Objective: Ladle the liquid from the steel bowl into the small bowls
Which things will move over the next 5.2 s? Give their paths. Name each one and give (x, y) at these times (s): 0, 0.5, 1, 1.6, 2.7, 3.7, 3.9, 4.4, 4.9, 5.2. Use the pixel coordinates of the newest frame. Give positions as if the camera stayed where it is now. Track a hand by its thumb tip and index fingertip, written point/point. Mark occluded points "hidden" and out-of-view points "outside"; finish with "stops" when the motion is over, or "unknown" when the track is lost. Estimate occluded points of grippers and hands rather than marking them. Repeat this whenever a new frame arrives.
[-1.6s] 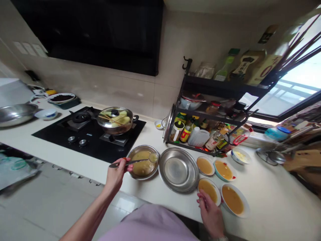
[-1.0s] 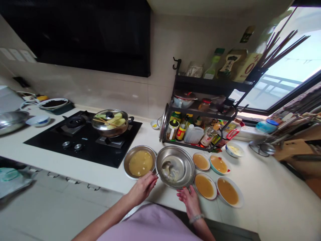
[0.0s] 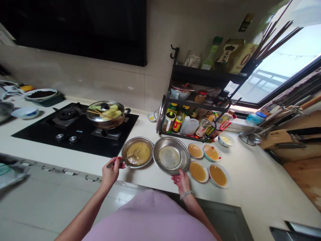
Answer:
steel ladle with dark handle: (125, 159) (120, 159) (119, 159) (124, 157) (155, 160) (123, 162) stops
left hand: (120, 158)/(121, 158) (112, 158)/(114, 158) (111, 158)/(111, 158) (116, 154)/(117, 155) (153, 169)/(157, 168) (117, 160)/(119, 162) (118, 161)/(120, 163) (119, 159)/(121, 162) stops
right hand: (177, 167)/(179, 172) (176, 169)/(179, 171) (175, 170)/(179, 172) (175, 170)/(179, 172) (183, 144)/(181, 138) (182, 143)/(179, 142) (178, 141)/(175, 138) (165, 139)/(165, 141) (161, 142)/(160, 143) (167, 144)/(163, 139)

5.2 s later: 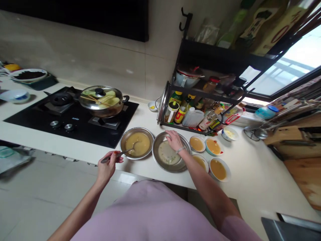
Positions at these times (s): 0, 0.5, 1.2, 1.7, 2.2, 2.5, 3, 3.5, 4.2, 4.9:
steel ladle with dark handle: (122, 153) (116, 151) (145, 149) (130, 144) (122, 151) (120, 149) (136, 146) (144, 147) (123, 148) (136, 145)
left hand: (117, 151)/(119, 152) (107, 150)/(111, 150) (138, 148)/(141, 149) (122, 146)/(126, 146) (117, 149)/(120, 150) (113, 146)/(115, 147) (127, 144)/(131, 145) (138, 153)/(143, 152) (117, 145)/(119, 146) (127, 143)/(130, 144)
right hand: (168, 137)/(164, 131) (190, 162)/(188, 158) (193, 174)/(191, 171) (175, 170)/(173, 174) (171, 168)/(174, 171) stops

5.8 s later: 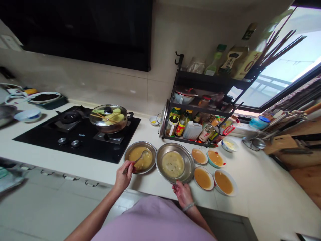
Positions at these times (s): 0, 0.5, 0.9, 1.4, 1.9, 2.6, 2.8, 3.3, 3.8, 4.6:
steel ladle with dark handle: (136, 161) (130, 160) (131, 157) (153, 159) (135, 156) (129, 161) (129, 160) (150, 161) (137, 156) (126, 162)
left hand: (134, 163)/(135, 164) (124, 158)/(126, 160) (122, 155)/(124, 157) (147, 160)/(150, 162) (130, 158)/(132, 158) (121, 159)/(123, 160) (121, 157)/(123, 159) (145, 160)/(148, 163) (131, 162)/(135, 161) (119, 159)/(122, 161)

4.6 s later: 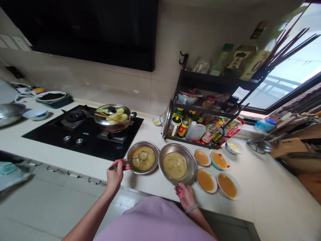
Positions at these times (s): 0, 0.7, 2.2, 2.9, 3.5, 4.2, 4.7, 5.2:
steel ladle with dark handle: (129, 161) (155, 164) (131, 161) (151, 162) (129, 166) (139, 159) (151, 161) (130, 169)
left hand: (123, 159)/(124, 160) (152, 163)/(155, 165) (122, 158)/(125, 160) (146, 170)/(151, 169) (124, 163)/(126, 165) (131, 155)/(134, 157) (147, 169)/(151, 168) (127, 167)/(129, 169)

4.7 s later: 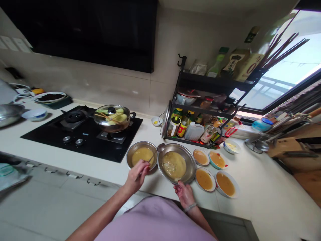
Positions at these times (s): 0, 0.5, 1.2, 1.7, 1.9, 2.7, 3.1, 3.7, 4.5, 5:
steel ladle with dark handle: (150, 160) (130, 168) (136, 159) (151, 165) (136, 159) (128, 165) (142, 160) (148, 161) (129, 162) (136, 158)
left hand: (146, 167)/(150, 166) (126, 167)/(128, 169) (129, 157)/(131, 159) (149, 170)/(153, 169) (132, 164)/(135, 164) (121, 163)/(123, 165) (134, 156)/(136, 159) (144, 168)/(147, 167) (121, 159)/(123, 161) (128, 155)/(130, 157)

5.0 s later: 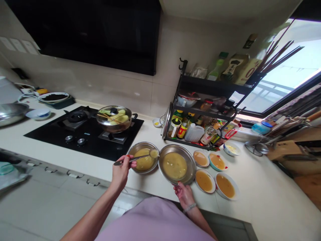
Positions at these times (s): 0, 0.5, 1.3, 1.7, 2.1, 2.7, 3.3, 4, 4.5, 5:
steel ladle with dark handle: (138, 158) (157, 166) (136, 161) (133, 159) (154, 163) (136, 159) (133, 161) (157, 167) (131, 160) (132, 163)
left hand: (130, 154)/(132, 157) (155, 174)/(158, 174) (129, 158)/(131, 159) (125, 157)/(127, 158) (148, 161)/(151, 164) (135, 161)/(137, 162) (126, 159)/(127, 159) (155, 169)/(157, 171) (131, 164)/(133, 164) (125, 160)/(126, 161)

